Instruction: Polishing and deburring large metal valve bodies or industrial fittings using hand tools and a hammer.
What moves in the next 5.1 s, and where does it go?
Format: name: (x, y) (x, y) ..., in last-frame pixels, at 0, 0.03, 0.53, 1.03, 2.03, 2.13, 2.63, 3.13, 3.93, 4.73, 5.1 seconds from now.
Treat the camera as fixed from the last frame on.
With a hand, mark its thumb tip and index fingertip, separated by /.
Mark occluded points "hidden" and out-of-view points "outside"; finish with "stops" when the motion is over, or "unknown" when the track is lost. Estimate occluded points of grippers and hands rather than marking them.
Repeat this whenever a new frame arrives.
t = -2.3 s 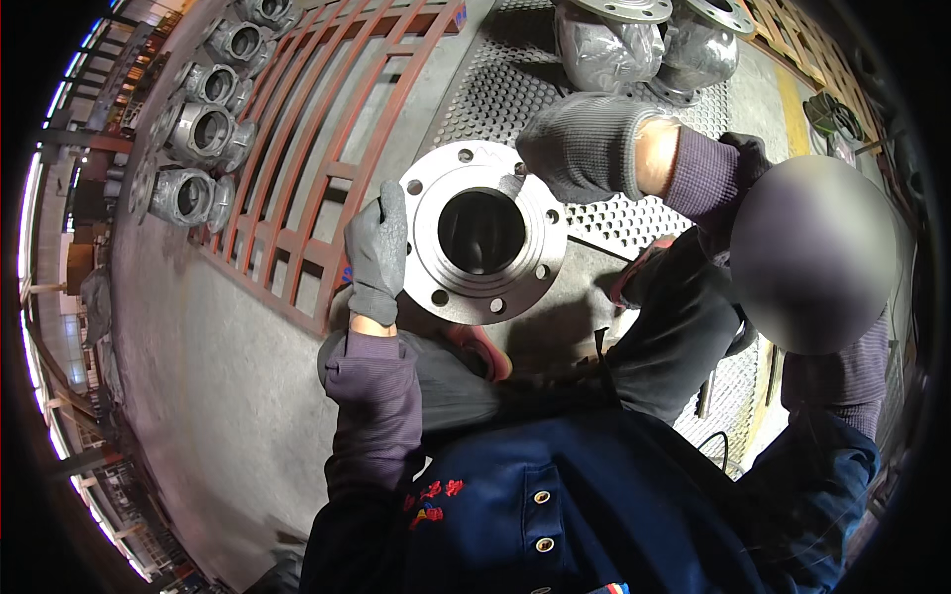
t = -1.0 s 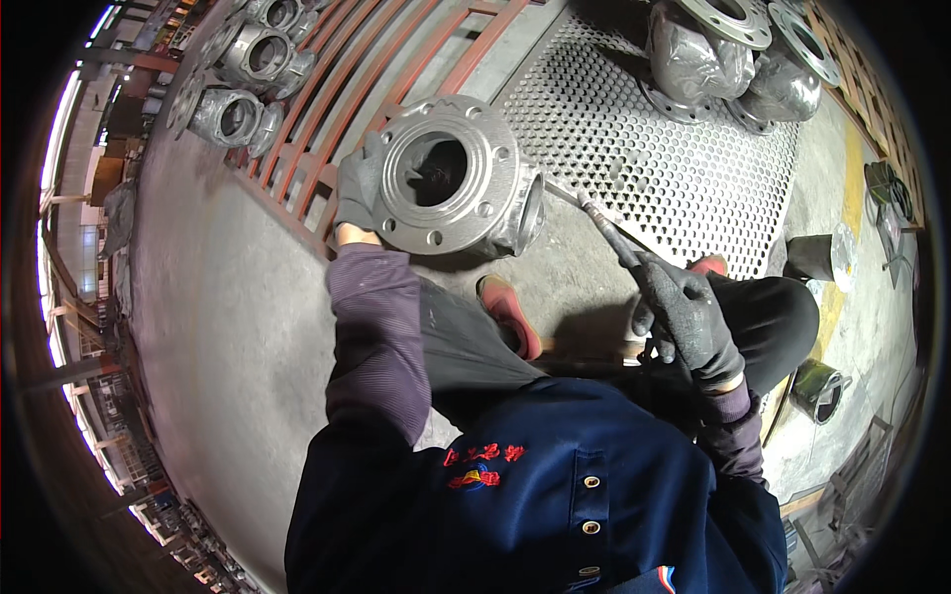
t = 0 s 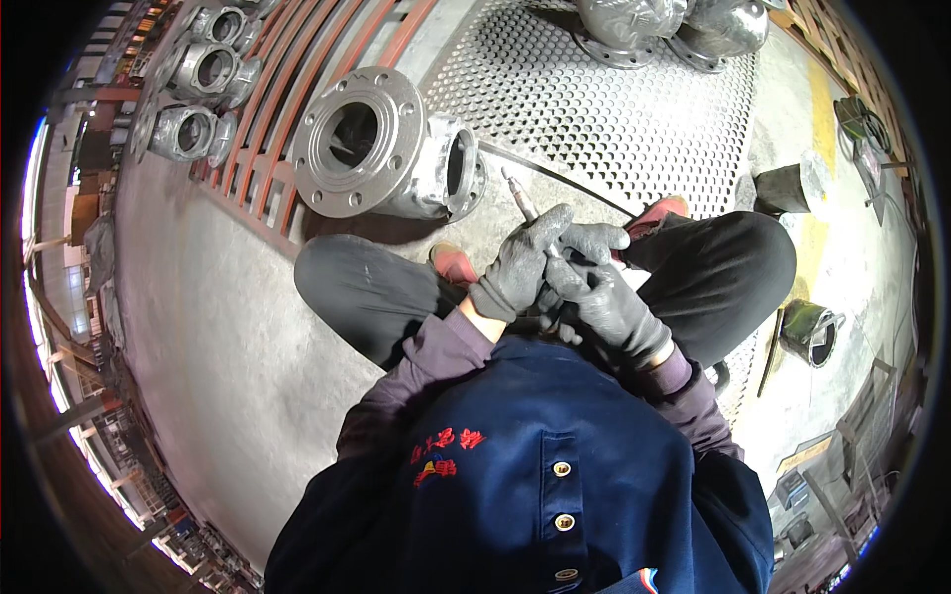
dark metal deburring scraper: hidden hidden hidden (730, 299) (834, 114) (761, 53) (418, 135) (406, 137) (415, 85) (528, 212) (462, 202)
left hand: (560, 205)/(610, 239) (559, 205)/(606, 237) (529, 243)/(550, 251) (486, 230)/(497, 240) (370, 204)/(393, 177) (295, 197)/(303, 165) (316, 165)/(296, 161) (293, 173)/(296, 155) (335, 164)/(332, 145) (356, 161)/(347, 136) (355, 152)/(367, 134)
right hand: (559, 263)/(555, 292) (556, 265)/(565, 282) (560, 263)/(559, 244) (732, 280)/(734, 292) (803, 168)/(796, 136) (754, 111)/(732, 62) (459, 123)/(446, 114) (444, 125)/(429, 115) (428, 99)/(420, 90) (535, 224)/(539, 235) (466, 214)/(466, 217)

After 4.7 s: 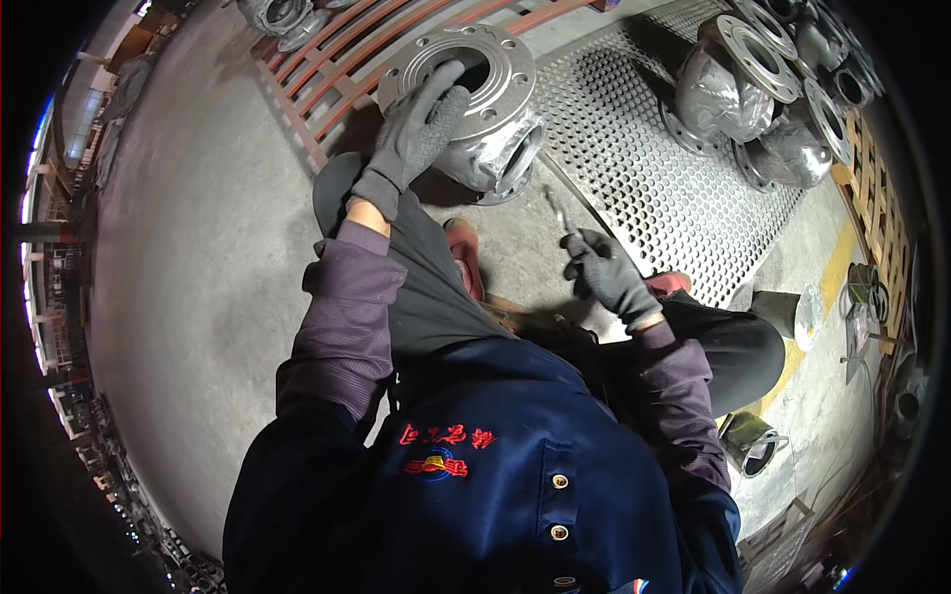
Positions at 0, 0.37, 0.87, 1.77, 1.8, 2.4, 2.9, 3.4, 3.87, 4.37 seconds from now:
dark metal deburring scraper: (565, 221) (507, 186) (503, 187) (504, 176) (505, 174) (508, 183) (500, 183) (507, 194) (511, 184) (493, 216)
left hand: (452, 95)/(451, 72) (452, 89)/(464, 82) (462, 92)/(470, 81) (476, 91)/(475, 82) (478, 89)/(475, 82) (483, 91)/(482, 81) (482, 90)/(474, 92) (479, 91)/(479, 85) stops
right hand: (567, 233)/(563, 246) (508, 197)/(503, 202) (504, 204)/(498, 212) (507, 190)/(511, 199) (508, 187)/(511, 198) (507, 196)/(507, 204) (493, 186)/(499, 196) (506, 207)/(505, 216) (506, 198)/(496, 209) (488, 228)/(479, 238)

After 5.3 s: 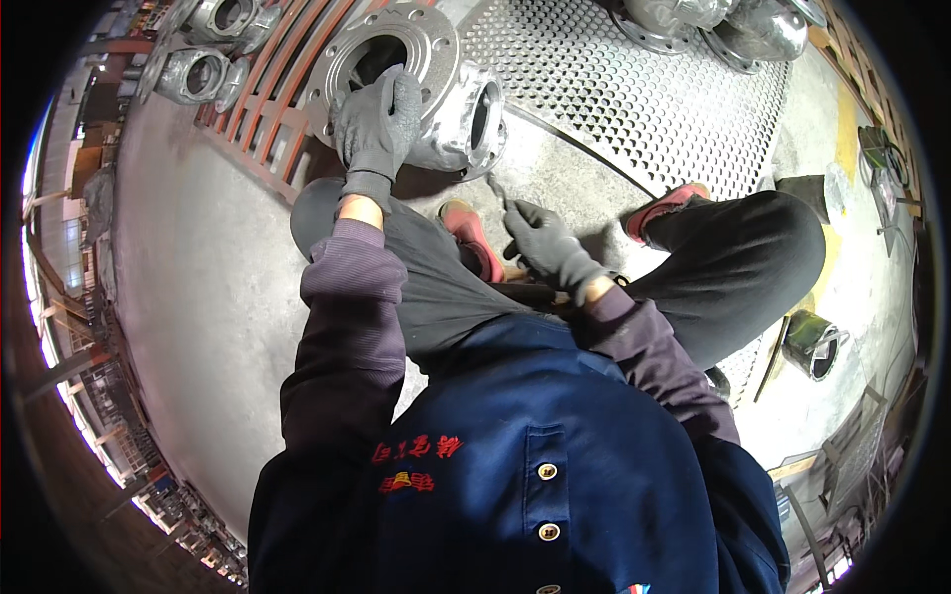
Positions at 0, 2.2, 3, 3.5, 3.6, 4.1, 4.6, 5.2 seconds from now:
dark metal deburring scraper: (504, 199) (485, 176) (464, 138) (807, 138) (895, 230) (896, 210) (501, 77) (489, 68)
left hand: (411, 79)/(395, 70) (491, 186)/(499, 192) (476, 151)/(492, 152) (423, 151)/(427, 145) (425, 166)/(420, 161) (318, 0)/outside (394, 81)/(391, 75) (398, 72)/(398, 61)
right hand: (506, 214)/(502, 227) (467, 215)/(464, 207) (457, 201)/(461, 176) (802, 177)/(781, 146) (879, 242)/(872, 198) (876, 239)/(874, 197) (531, 80)/(508, 84) (494, 61)/(529, 77)

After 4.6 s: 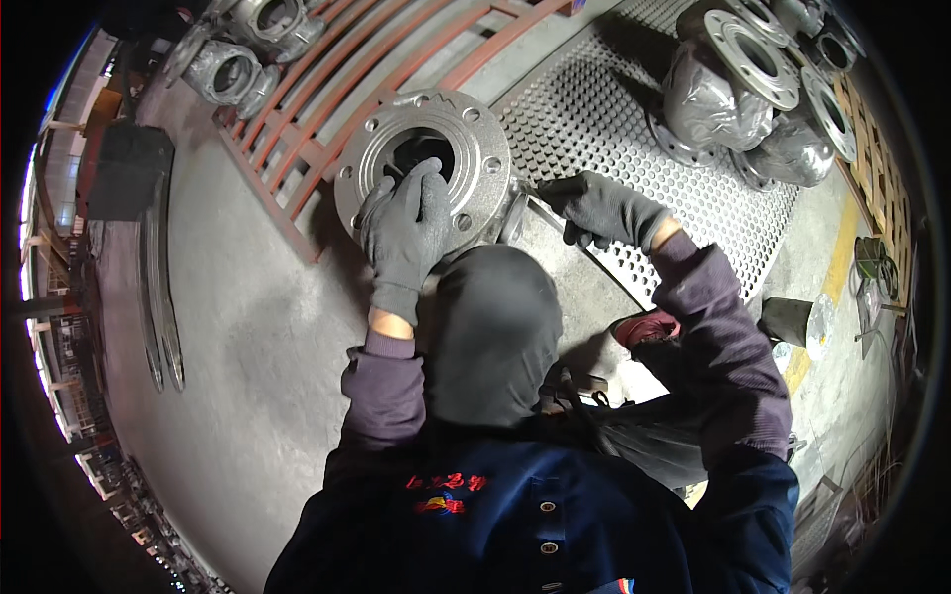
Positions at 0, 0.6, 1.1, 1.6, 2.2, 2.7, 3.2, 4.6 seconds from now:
left hand: (432, 180)/(428, 166) (440, 178)/(441, 162) (428, 196)/(429, 174) (450, 195)/(440, 172) (444, 209)/(428, 192) (453, 200)/(439, 173) (451, 212)/(439, 189) (447, 187)/(438, 171)
right hand: (564, 202)/(540, 197) (532, 174)/(562, 197) (537, 182)/(526, 192) (545, 192)/(532, 197) (530, 202)/(515, 203) (533, 191)/(554, 211) (545, 192)/(535, 209) (544, 184)/(549, 202)

